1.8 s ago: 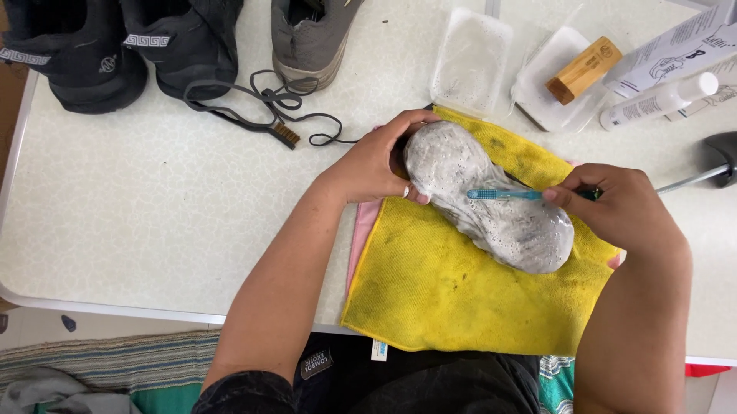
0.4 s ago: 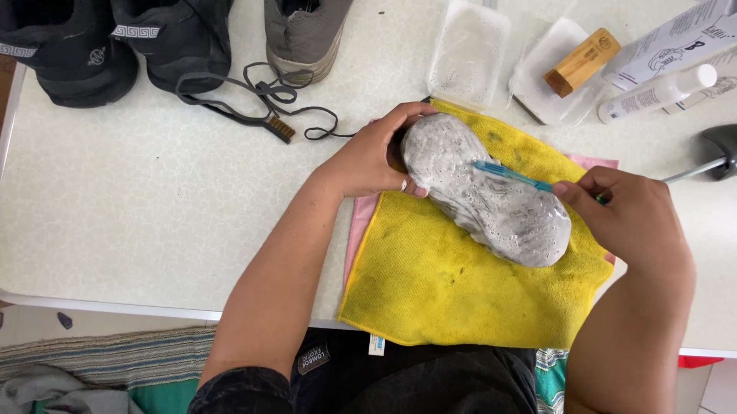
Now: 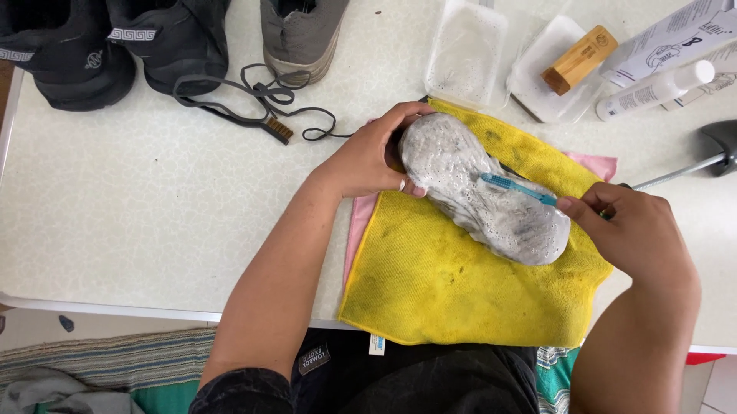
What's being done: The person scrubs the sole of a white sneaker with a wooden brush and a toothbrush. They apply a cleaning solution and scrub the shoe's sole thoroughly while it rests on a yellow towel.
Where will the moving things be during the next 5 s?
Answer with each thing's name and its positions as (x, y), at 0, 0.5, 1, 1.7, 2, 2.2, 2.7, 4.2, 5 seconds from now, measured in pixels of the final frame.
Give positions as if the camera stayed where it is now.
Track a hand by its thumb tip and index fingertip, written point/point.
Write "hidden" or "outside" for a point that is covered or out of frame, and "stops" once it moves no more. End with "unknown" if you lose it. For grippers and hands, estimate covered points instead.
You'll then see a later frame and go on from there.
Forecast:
blue toothbrush: (544, 198) (533, 207) (566, 205) (510, 170) (495, 155) (536, 187) (500, 157) (522, 192) (538, 226)
right hand: (563, 201)/(582, 224) (551, 210)/(576, 239) (586, 208)/(604, 235) (530, 174)/(549, 201) (514, 164)/(532, 196) (553, 185)/(598, 228) (520, 155)/(552, 205) (540, 196)/(549, 233) (552, 232)/(555, 267)

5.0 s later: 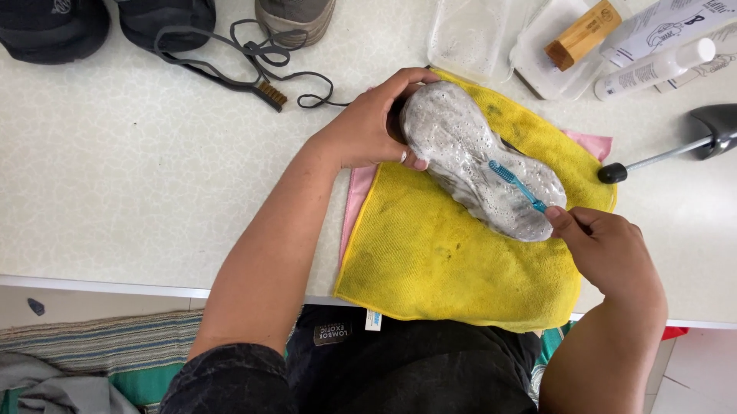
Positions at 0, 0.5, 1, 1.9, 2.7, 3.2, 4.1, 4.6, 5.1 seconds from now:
blue toothbrush: (536, 202) (521, 190) (525, 203) (508, 173) (564, 221) (548, 227) (567, 237) (578, 229) (547, 226)
right hand: (550, 208)/(551, 243) (537, 195)/(548, 235) (540, 208)/(571, 251) (525, 176)/(531, 209) (581, 224)/(588, 254) (566, 234)/(572, 260) (582, 237)/(589, 257) (593, 228)/(611, 266) (563, 226)/(571, 259)

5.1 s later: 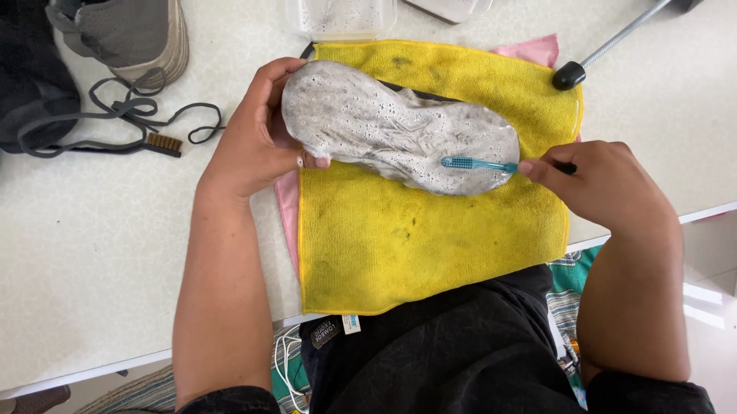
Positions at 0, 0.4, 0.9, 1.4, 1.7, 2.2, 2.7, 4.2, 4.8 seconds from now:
blue toothbrush: (508, 167) (514, 147) (545, 138) (520, 124) (554, 139) (543, 151) (501, 148) (478, 137) (465, 137)
sneaker with soapy white sole: (398, 130) (399, 130) (398, 132) (397, 131) (394, 133) (389, 135) (383, 136) stops
right hand: (523, 163)/(546, 193) (529, 145)/(554, 190) (561, 131)/(577, 165) (536, 120)/(552, 159) (566, 135)/(582, 171) (556, 149)/(570, 181) (514, 148)/(533, 181) (489, 131)/(532, 169) (474, 128)/(507, 163)

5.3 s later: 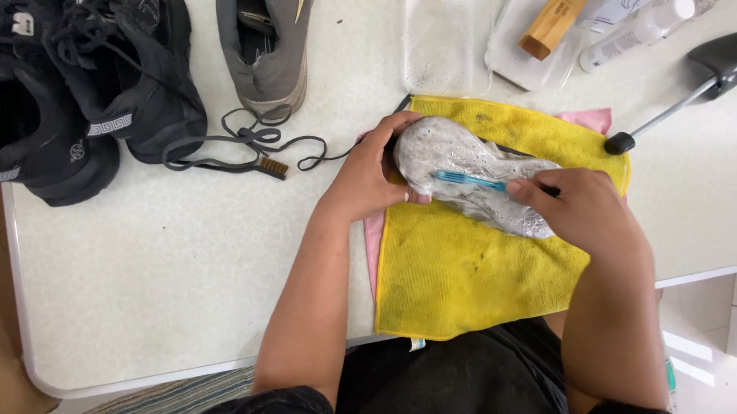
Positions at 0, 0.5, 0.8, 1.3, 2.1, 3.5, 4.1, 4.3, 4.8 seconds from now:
blue toothbrush: (496, 185) (504, 191) (524, 190) (518, 172) (552, 185) (583, 217) (534, 185) (567, 196) (584, 212)
sneaker with soapy white sole: (478, 178) (485, 188) (489, 186) (488, 184) (494, 182) stops
right hand: (511, 181)/(556, 215) (519, 189)/(569, 226) (540, 188)/(583, 224) (536, 172)/(584, 210) (566, 181)/(627, 216) (601, 215)/(611, 236) (554, 182)/(577, 217) (580, 195)/(642, 224) (596, 226)/(598, 226)

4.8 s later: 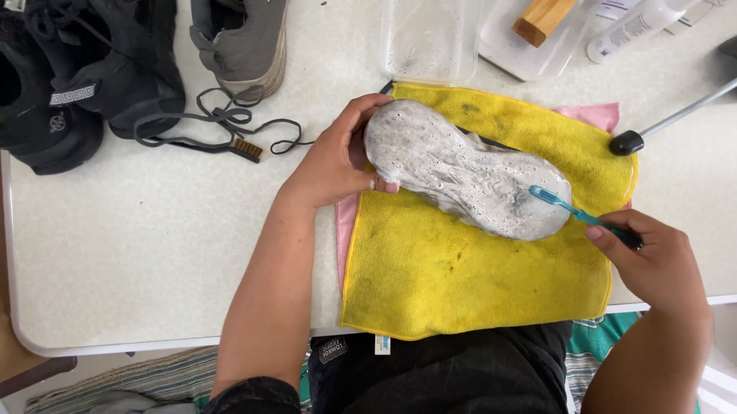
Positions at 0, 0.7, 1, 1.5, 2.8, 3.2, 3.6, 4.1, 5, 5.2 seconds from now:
blue toothbrush: (583, 215) (490, 166) (435, 147) (459, 129) (454, 127) (452, 122) (459, 161) (523, 183) (585, 223) (546, 210)
right hand: (594, 231)/(597, 231) (513, 170)/(516, 175) (450, 146)/(477, 167) (473, 131)/(505, 162) (465, 122)/(511, 162) (465, 119)/(525, 156) (471, 158)/(508, 192) (537, 185)/(591, 226) (599, 226)/(662, 269) (561, 211)/(617, 256)

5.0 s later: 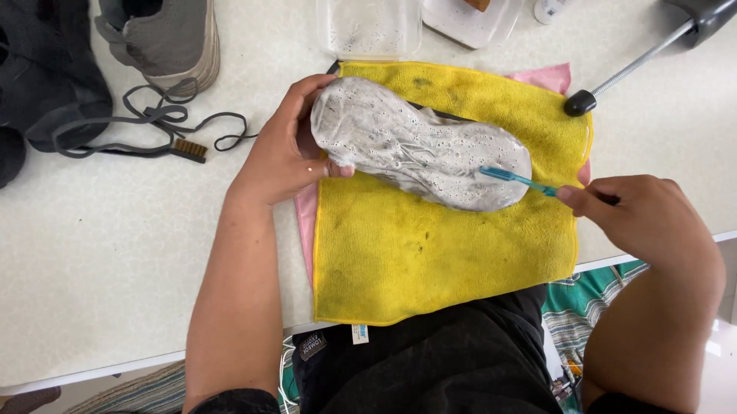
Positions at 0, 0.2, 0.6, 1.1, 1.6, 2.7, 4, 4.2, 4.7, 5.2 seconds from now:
blue toothbrush: (547, 190) (508, 181) (543, 185) (434, 31) (408, 38) (518, 187) (453, 157) (510, 185) (502, 184) (495, 190)
right hand: (560, 192)/(622, 227) (522, 181)/(579, 219) (560, 185)/(571, 212) (466, 51)/(464, 38) (432, 29)/(426, 33) (539, 192)/(540, 204) (479, 161)/(482, 180) (532, 192)/(538, 215) (519, 190)/(544, 227) (514, 200)/(523, 225)

